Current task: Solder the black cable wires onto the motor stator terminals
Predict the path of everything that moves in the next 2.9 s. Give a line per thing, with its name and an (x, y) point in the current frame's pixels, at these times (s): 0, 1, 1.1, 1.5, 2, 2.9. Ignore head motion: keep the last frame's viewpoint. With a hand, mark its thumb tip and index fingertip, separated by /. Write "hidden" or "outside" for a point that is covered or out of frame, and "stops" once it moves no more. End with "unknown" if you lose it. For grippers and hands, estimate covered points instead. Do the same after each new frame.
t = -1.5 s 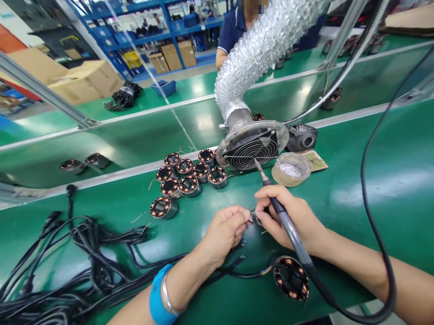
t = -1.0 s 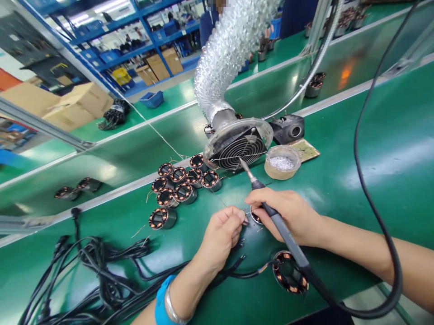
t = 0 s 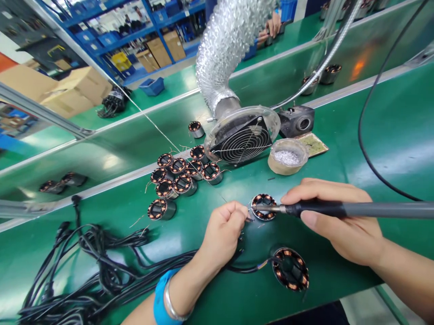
soldering iron: (342, 209) (356, 240) (357, 240) (341, 227) (292, 233) (291, 231)
black power cable: (119, 287) (119, 288) (119, 288) (118, 291) (109, 291) (107, 290)
thin solder wire: (157, 126) (158, 126) (158, 126) (151, 122) (141, 111) (151, 113)
right hand: (300, 206)/(289, 206) (307, 230)/(287, 220) (306, 229)/(286, 221) (294, 205)/(285, 183) (263, 214)/(253, 219) (263, 215)/(250, 213)

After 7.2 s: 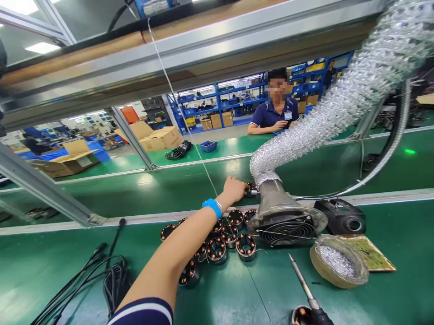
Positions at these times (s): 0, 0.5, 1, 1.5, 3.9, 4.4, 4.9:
copper-wound motor stator: hidden hidden hidden outside hidden (303, 324) outside
copper-wound motor stator: (250, 190) (159, 219) (171, 264) (158, 268) stops
black power cable: (117, 284) (117, 284) (117, 284) outside hidden outside outside
thin solder wire: (190, 134) (190, 134) (190, 134) (190, 134) (190, 134) (207, 163) (211, 180)
left hand: (245, 193)/(243, 187) (152, 222)/(156, 218) (164, 265)/(172, 258) outside unknown

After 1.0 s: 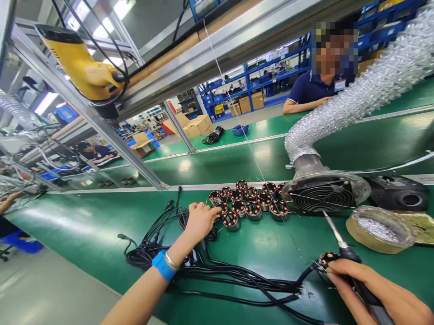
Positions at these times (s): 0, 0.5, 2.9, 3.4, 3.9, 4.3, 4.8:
soldering iron: hidden (366, 303) hidden (376, 296) (375, 298) (388, 303) outside
copper-wound motor stator: hidden (328, 265) hidden (330, 262) (332, 267) (336, 268) (339, 269)
black power cable: (153, 253) (178, 261) hidden (186, 254) (194, 258) (210, 256) (211, 259)
thin solder wire: (241, 126) (241, 126) (241, 126) (248, 137) (253, 151) (252, 156) (252, 157)
left hand: (214, 213)/(218, 211) (315, 269)/(323, 264) unknown

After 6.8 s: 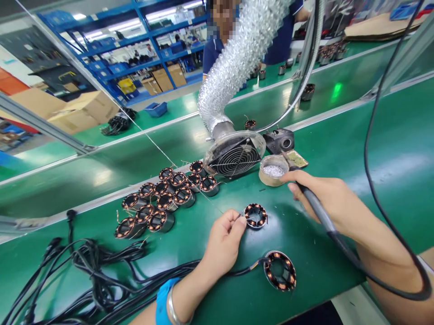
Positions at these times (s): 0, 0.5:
soldering iron: (311, 198) (274, 225)
right hand: (291, 188)/(280, 183) (257, 217)/(249, 216)

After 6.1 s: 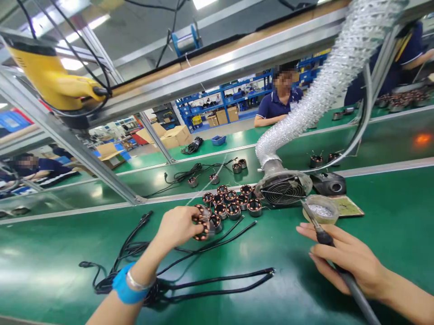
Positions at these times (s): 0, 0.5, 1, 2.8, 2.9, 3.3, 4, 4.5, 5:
soldering iron: (341, 269) (325, 257) (321, 275) hidden (323, 263) (328, 256) (318, 253) (311, 243) (311, 249)
copper-wound motor stator: (201, 229) (292, 248) (298, 269) hidden (305, 263) (307, 258) (305, 249) (300, 247) (300, 248)
copper-wound motor stator: (201, 215) (275, 229) stops
black power cable: (151, 291) (151, 291) (151, 291) (151, 291) (151, 291) (151, 291) (179, 255) (181, 252) (180, 255)
black power cable: (134, 248) (134, 248) (134, 248) (161, 242) (166, 236) stops
left hand: (199, 226)/(199, 221) (268, 238)/(269, 230) (274, 245)/(279, 254) (235, 233)/(234, 234) (218, 216)/(217, 222) (269, 247)/(261, 249) (290, 239)/(289, 266) (286, 240)/(280, 253) (285, 242)/(277, 251)
right hand: (318, 250)/(311, 254) (301, 266)/(305, 240) (310, 286)/(296, 256) unknown

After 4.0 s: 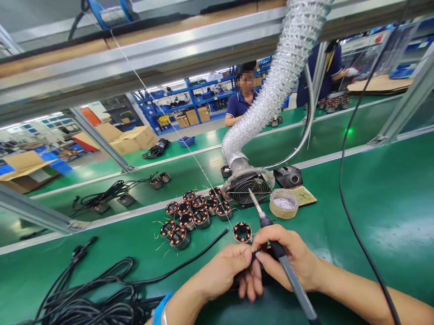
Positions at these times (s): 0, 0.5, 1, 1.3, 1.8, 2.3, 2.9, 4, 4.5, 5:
soldering iron: (281, 255) (275, 243) (276, 251) (267, 257) (276, 253) (275, 253) (279, 252) (313, 234) (309, 229) (307, 247)
black power cable: (112, 307) (121, 296) (117, 303) (121, 305) (122, 300) (125, 299) (128, 294) (130, 297) stops
thin solder wire: (193, 155) (193, 155) (193, 155) (193, 155) (193, 168) (191, 167) (194, 168) (200, 172) (204, 175) (204, 175)
left hand: (255, 245)/(258, 274) (252, 246)/(248, 260) (252, 246)/(246, 257) (255, 260)/(258, 268) (252, 252)/(249, 264) (253, 255)/(249, 266) (253, 244)/(245, 256) (249, 239)/(247, 247) stops
right hand: (264, 250)/(257, 244) (257, 249)/(253, 229) (259, 255)/(248, 241) (250, 250)/(243, 249) (266, 250)/(251, 243) (260, 250)/(250, 245) (263, 245)/(255, 238) (292, 232)/(278, 222) (285, 230)/(278, 227) (285, 247)/(273, 239)

